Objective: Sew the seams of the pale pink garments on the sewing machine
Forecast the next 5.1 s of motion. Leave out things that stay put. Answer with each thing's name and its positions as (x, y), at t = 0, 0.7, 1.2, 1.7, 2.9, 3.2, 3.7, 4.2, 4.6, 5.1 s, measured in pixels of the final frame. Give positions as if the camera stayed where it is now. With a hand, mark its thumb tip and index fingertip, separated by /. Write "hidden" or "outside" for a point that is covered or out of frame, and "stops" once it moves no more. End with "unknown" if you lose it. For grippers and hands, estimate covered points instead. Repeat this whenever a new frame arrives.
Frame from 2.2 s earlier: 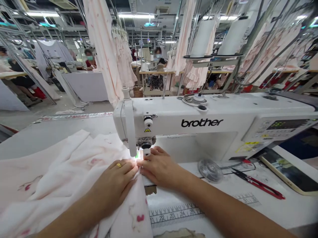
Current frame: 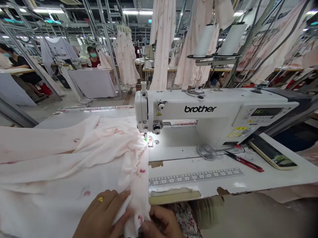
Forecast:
large pale pink printed garment: (79, 172) (88, 171) (90, 172) (95, 165) (105, 148) (104, 147) (106, 146) (108, 146) (103, 145) (104, 142)

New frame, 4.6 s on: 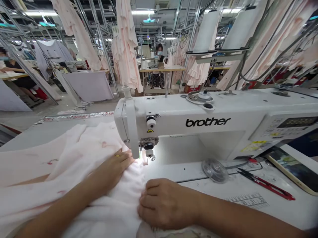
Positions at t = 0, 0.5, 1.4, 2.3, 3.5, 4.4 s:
large pale pink printed garment: (77, 172) (79, 168) (71, 168) (76, 178) (78, 180) (73, 175)
left hand: (121, 166)/(136, 163) (124, 163)/(120, 162) (123, 159)/(135, 155) (128, 170)/(125, 183) (128, 186)/(141, 181) (125, 178)/(143, 175)
right hand: (141, 212)/(150, 214) (140, 199)/(146, 200) (139, 183)/(143, 190) (142, 173)/(136, 173) (148, 186)/(152, 189) (144, 176)/(143, 173)

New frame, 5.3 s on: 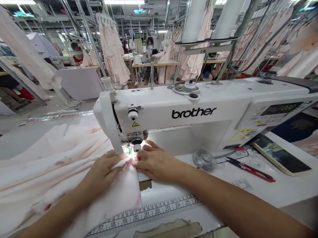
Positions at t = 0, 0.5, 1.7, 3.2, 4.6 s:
large pale pink printed garment: (67, 169) (63, 172) (51, 175) (49, 175) (56, 168)
left hand: (124, 164)/(130, 166) (124, 171)/(132, 167) (123, 187)/(130, 190) (124, 176)/(130, 178) (115, 175)/(131, 165)
right hand: (137, 168)/(136, 169) (136, 168)/(134, 164) (140, 201)/(140, 197) (142, 192)/(134, 192) (131, 190)/(132, 167)

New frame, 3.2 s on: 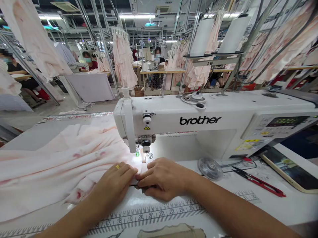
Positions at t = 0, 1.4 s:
large pale pink printed garment: (70, 167) (74, 161)
left hand: (131, 176)/(136, 178) (123, 174)/(138, 166)
right hand: (148, 193)/(140, 192) (138, 189)/(139, 168)

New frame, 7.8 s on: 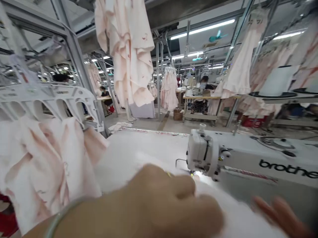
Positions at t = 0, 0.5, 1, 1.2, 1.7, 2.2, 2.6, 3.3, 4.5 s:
narrow pale pink ruffled fabric piece: (224, 205) (204, 215) (146, 204) (151, 201) (146, 185) (150, 191) (155, 190) stops
left hand: (194, 201)/(190, 202) (158, 207)/(151, 201) (133, 170)/(140, 179) (152, 164)/(159, 166) (178, 189)/(186, 185) (176, 198)/(194, 198) (182, 188)/(196, 188) (183, 182)/(196, 185) (185, 185)/(201, 194)

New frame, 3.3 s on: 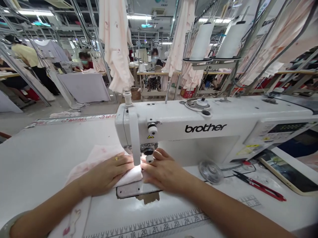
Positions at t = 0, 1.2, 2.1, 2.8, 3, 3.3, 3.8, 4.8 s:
narrow pale pink ruffled fabric piece: (79, 202) (74, 208) (80, 204) (70, 206) (63, 201) (57, 204) (66, 200) (78, 178)
left hand: (124, 171)/(138, 167) (125, 174)/(141, 176) (124, 162)/(137, 162) (112, 150)/(120, 147) (105, 152)/(110, 142) (122, 196)/(120, 196) (123, 182)/(136, 175) (124, 172)/(138, 167)
right hand: (143, 181)/(144, 171) (144, 184)/(139, 176) (143, 179)/(143, 169) (144, 173)/(142, 168) (143, 177)/(140, 172) (140, 187)/(142, 183) (138, 196)/(138, 185) (142, 187)/(141, 182)

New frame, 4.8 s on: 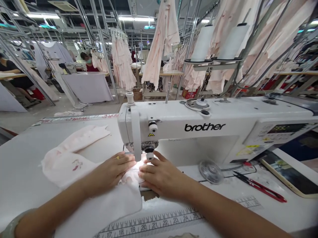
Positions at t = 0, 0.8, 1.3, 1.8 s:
left hand: (125, 169)/(139, 165) (127, 170)/(139, 168) (127, 177)/(139, 175) (127, 173)/(138, 173)
right hand: (142, 184)/(142, 179) (144, 176)/(144, 169) (141, 191)/(145, 181) (140, 194)/(140, 180)

